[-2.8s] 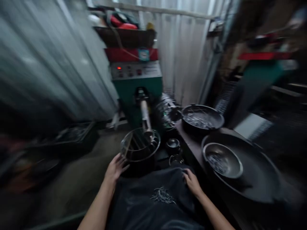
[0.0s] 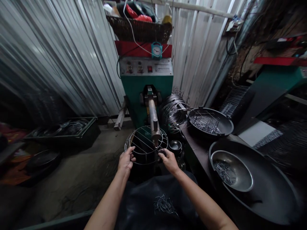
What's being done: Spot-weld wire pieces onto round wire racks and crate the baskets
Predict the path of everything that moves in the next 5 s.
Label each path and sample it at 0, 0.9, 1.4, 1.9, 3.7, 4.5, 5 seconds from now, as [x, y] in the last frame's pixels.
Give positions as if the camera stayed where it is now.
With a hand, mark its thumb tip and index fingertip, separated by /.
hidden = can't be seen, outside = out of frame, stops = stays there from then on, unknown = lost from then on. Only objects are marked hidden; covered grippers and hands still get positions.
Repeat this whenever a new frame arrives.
right hand: [159, 153]/[158, 153] [180, 169]/[178, 168] [164, 157]/[161, 155] [158, 155]/[157, 154] [184, 179]/[182, 177] [157, 157]/[156, 157] [162, 152]/[161, 153]

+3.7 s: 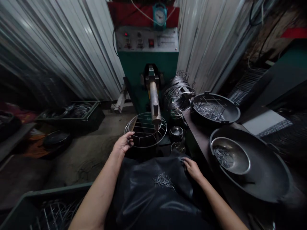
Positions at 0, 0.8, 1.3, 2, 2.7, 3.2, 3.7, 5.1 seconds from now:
left hand: [135, 133]/[130, 135] [140, 134]/[133, 136] [140, 134]/[132, 136] [141, 133]/[133, 136] [137, 131]/[135, 135] [135, 128]/[131, 131] [134, 131]/[128, 135] unknown
right hand: [183, 162]/[181, 160] [158, 141]/[157, 141] [163, 137]/[162, 137] [160, 139]/[159, 139] [165, 136]/[163, 136] [184, 161]/[182, 158] [173, 147]/[175, 147] [162, 140]/[160, 140]

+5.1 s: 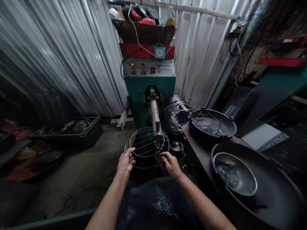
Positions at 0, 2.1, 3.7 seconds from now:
right hand: [162, 156]/[161, 156] [184, 178]/[182, 179] [159, 153]/[158, 153]

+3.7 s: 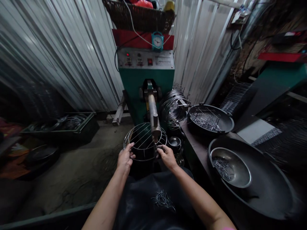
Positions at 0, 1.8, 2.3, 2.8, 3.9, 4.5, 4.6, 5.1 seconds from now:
handful of short wire pieces: hidden hidden [225, 169] [226, 172] [166, 199] [162, 201] stops
left hand: [135, 143]/[129, 148] [121, 179]/[121, 178] unknown
right hand: [158, 148]/[156, 149] [231, 175]/[231, 172] [224, 180]/[225, 176] [223, 180]/[221, 178] [166, 204]/[168, 202] [168, 203]/[169, 201] [169, 208]/[170, 205] [173, 202]/[172, 200]

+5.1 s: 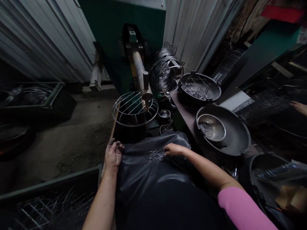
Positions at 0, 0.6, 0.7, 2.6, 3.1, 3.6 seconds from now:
left hand: [117, 143]/[114, 140] [117, 143]/[114, 140] [118, 143]/[115, 140] [125, 109]/[119, 112] stops
right hand: [166, 155]/[165, 154] [168, 150]/[169, 150] [171, 147]/[171, 147] [150, 116]/[148, 117] [151, 117]/[150, 117] [151, 114]/[150, 114]

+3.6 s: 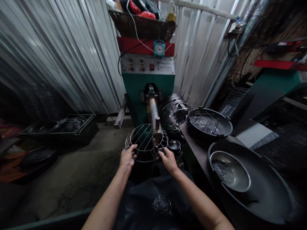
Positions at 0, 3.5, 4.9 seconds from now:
round wire rack: [146, 142] [145, 149] hidden
left hand: [137, 145]/[131, 147] [134, 150]/[127, 155] unknown
right hand: [159, 152]/[158, 152] [179, 165]/[178, 164] [178, 151]/[177, 150]

